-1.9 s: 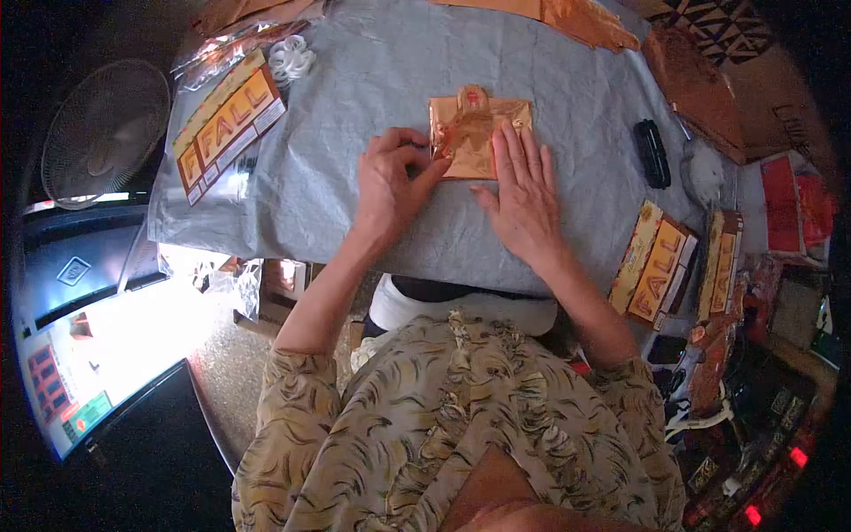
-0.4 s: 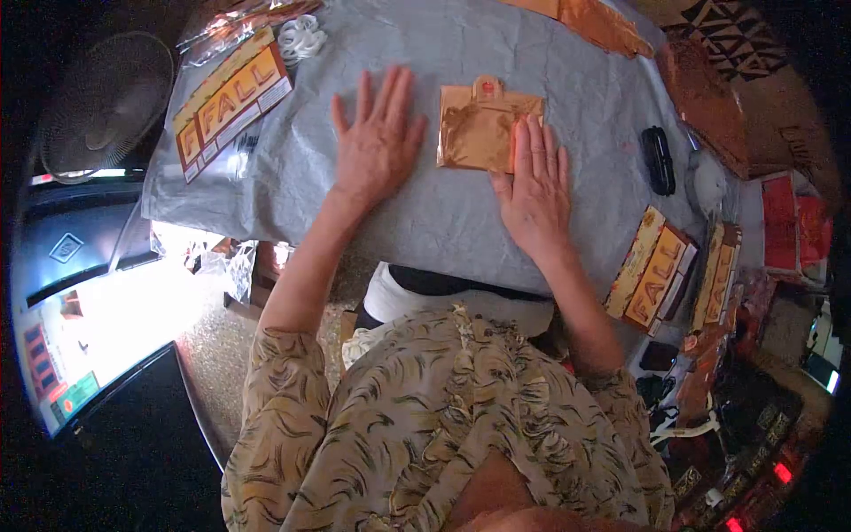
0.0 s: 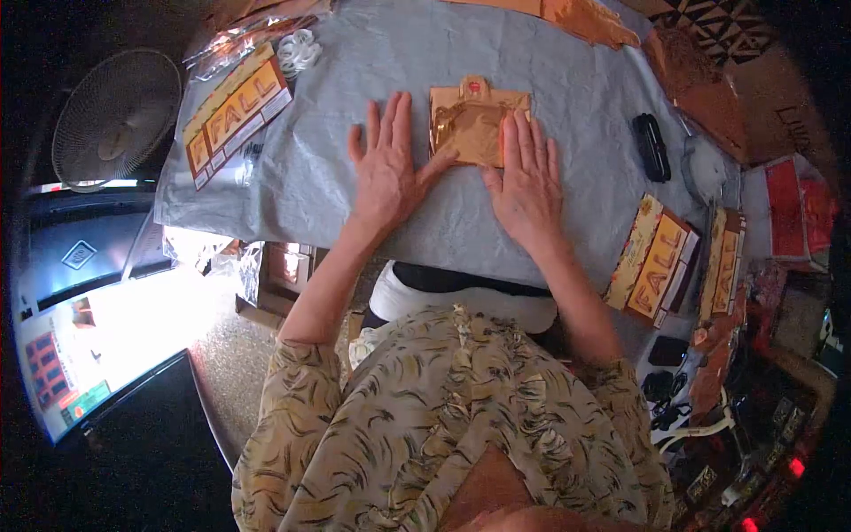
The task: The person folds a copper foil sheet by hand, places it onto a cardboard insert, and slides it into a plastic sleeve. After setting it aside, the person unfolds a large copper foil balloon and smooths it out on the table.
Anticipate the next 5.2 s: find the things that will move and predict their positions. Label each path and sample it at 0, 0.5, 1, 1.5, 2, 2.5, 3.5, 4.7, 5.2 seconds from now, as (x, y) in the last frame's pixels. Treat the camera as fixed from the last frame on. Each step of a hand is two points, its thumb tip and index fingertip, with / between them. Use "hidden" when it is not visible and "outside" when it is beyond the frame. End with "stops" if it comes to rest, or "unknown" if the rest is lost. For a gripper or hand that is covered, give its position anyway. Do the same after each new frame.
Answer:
folded copper foil balloon: (479, 126) (483, 127) (492, 122) (496, 125) (490, 124) (481, 125) (481, 127) (477, 126) (477, 118)
left hand: (447, 152)/(404, 96) (450, 139)/(440, 91) (488, 126)/(486, 94) (496, 126)/(485, 119) (475, 115)/(458, 95) (463, 116)/(445, 86) (465, 150)/(473, 105) (444, 161)/(450, 105) (440, 150)/(458, 132)
right hand: (487, 165)/(513, 118) (485, 167)/(517, 120) (490, 166)/(519, 118) (489, 165)/(520, 119) (487, 169)/(515, 119) (473, 170)/(492, 117) (502, 166)/(515, 113) (478, 175)/(478, 135) (477, 165)/(476, 139)

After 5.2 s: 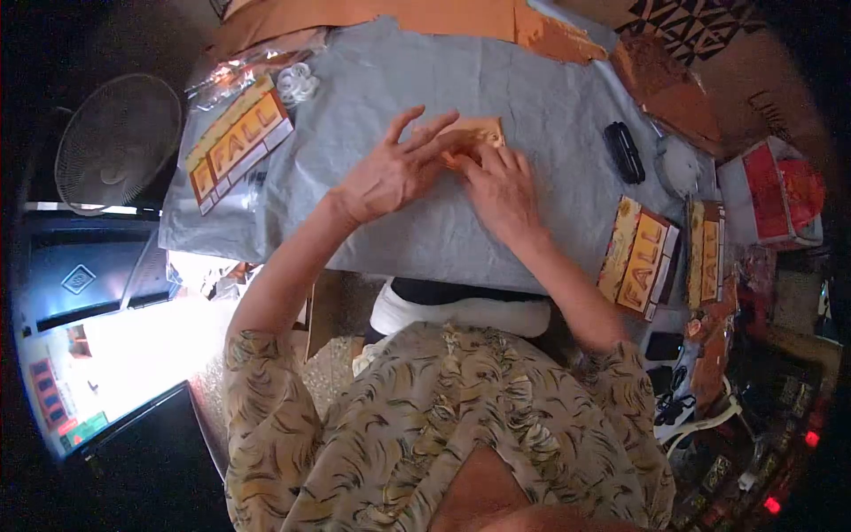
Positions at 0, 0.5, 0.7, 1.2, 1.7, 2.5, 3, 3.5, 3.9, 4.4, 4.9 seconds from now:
folded copper foil balloon: (463, 141) (464, 178) (477, 185) (495, 205) (551, 217) (683, 396) (678, 376) (666, 340) (572, 232) (493, 226) (463, 223)
square cardboard insert: hidden hidden hidden hidden hidden hidden hidden (690, 170) (456, 186) (449, 174) (449, 174)
left hand: (432, 171)/(447, 154) (426, 176)/(434, 155) (463, 185)/(467, 178) (483, 201)/(483, 201) (545, 213)/(542, 210) (693, 266)/(707, 266) (683, 254)/(684, 252) (667, 135)/(655, 127) (402, 169)/(392, 156) (432, 213)/(449, 197) (418, 224)/(437, 225)
right hand: (465, 183)/(463, 160) (497, 179)/(486, 181) (513, 184)/(501, 182) (549, 166)/(541, 167) (586, 240)/(580, 241) (689, 404)/(693, 376) (688, 386)/(690, 368) (678, 357)/(675, 329) (595, 257)/(579, 243) (525, 222)/(512, 200) (505, 230)/(495, 211)

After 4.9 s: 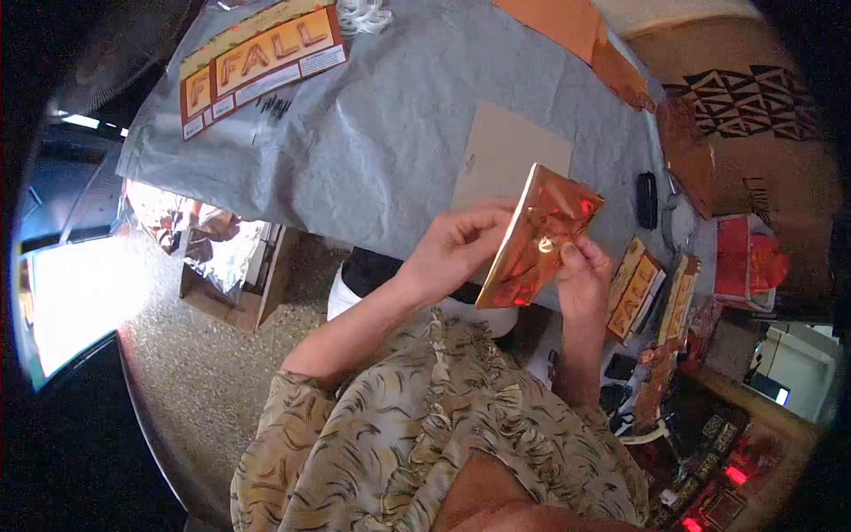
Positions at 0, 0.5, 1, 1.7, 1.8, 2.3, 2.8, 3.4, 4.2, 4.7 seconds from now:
folded copper foil balloon: (539, 237) (516, 200) (520, 184) (513, 182) (519, 181) (511, 181) (514, 179) (514, 179) (513, 182) (524, 181)
small white ribbon coil: hidden hidden hidden hidden hidden hidden hidden outside (476, 194) hidden
left hand: (512, 230)/(523, 235) (496, 210)/(493, 215) (507, 182)/(499, 199) (495, 158)/(480, 144) (512, 217)/(537, 159) (473, 191)/(494, 123) outside outside (470, 186)/(463, 178) (499, 170)/(510, 148)
right hand: (565, 251)/(556, 229) (551, 215)/(543, 215) (562, 204)/(575, 169) (537, 207)/(551, 163) stops

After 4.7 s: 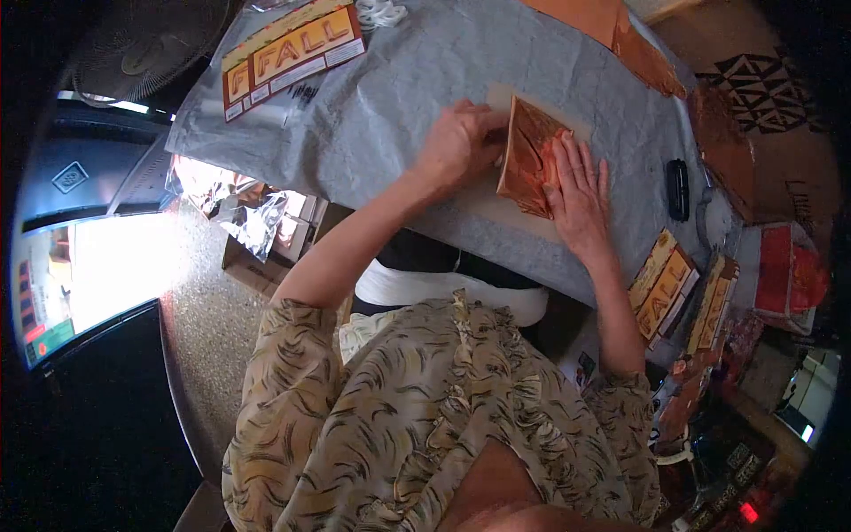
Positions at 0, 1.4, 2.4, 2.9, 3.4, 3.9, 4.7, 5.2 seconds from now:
left hand: (506, 145)/(517, 124) (493, 157)/(503, 140) (506, 186)/(485, 123) (520, 184)/(492, 160) (543, 197)/(570, 138) (516, 210)/(550, 123) (552, 197)/(583, 144) (557, 212)/(587, 149)
right hand: (549, 182)/(559, 141) (550, 183)/(560, 141) (550, 183)/(561, 140) (550, 183)/(560, 140) (550, 186)/(565, 145) (543, 197)/(570, 139) (537, 205)/(574, 146) (696, 223)/(699, 216)

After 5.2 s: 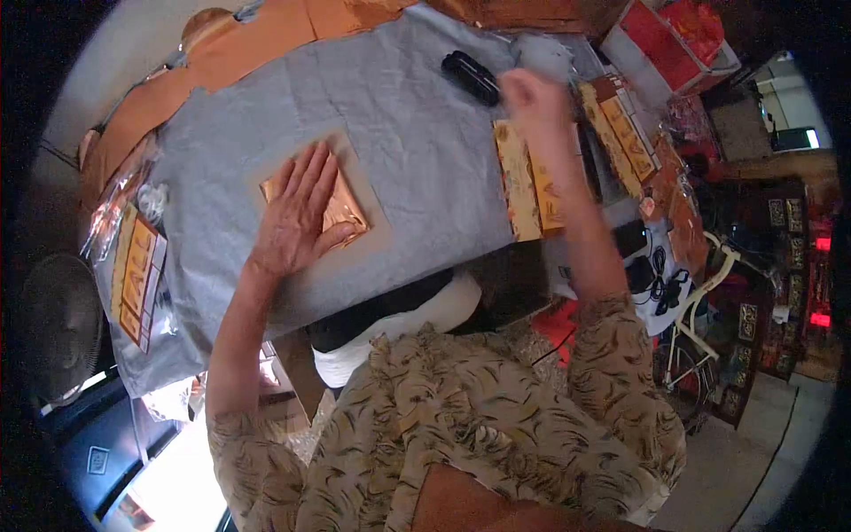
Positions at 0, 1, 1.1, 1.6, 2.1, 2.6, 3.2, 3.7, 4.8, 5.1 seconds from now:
thin translucent straw: hidden (383, 246) (380, 248) (357, 252) (355, 244) hidden hidden hidden hidden hidden
right hand: (502, 91)/(500, 82) (393, 257)/(391, 246) (393, 263)/(395, 254) (372, 266)/(374, 258) (361, 259)/(371, 259) (471, 146)/(485, 134) (365, 215)/(376, 215) (369, 202)/(377, 198) (366, 229)/(326, 157) (367, 231)/(329, 161)

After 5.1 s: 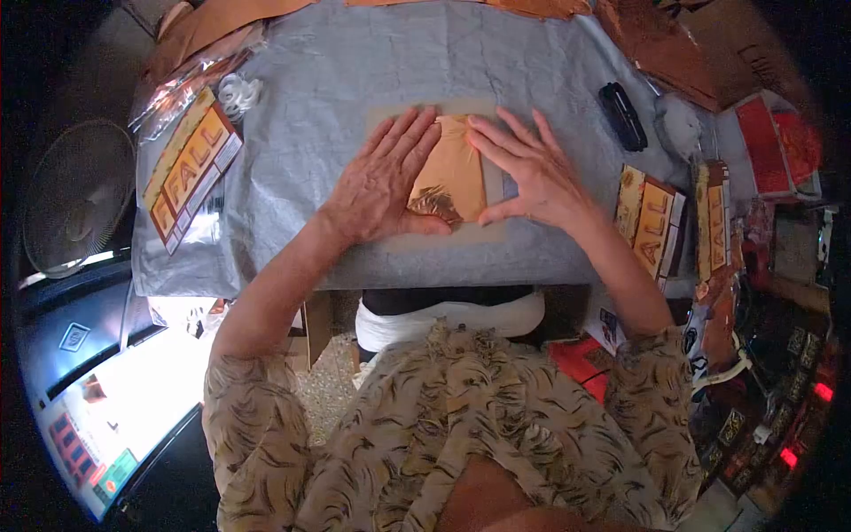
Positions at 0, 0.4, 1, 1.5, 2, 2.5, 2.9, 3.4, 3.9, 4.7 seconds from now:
folded copper foil balloon: (439, 170) (435, 170) (430, 169) (429, 169) (432, 171) (433, 170) (428, 172) (433, 172) (436, 176) (468, 162)
square cardboard insert: (435, 173) (435, 173) (435, 173) (435, 173) (435, 173) (435, 173) (435, 173) (442, 172) (444, 171) (473, 162)
right hand: (484, 221)/(474, 135) (523, 194)/(542, 171) (463, 100)/(469, 96) (439, 100)/(440, 93) (459, 121)/(488, 110) (466, 113)/(489, 116) (499, 149)/(513, 156) (477, 173)/(475, 172) (484, 179)/(478, 172) (509, 183)/(506, 173)

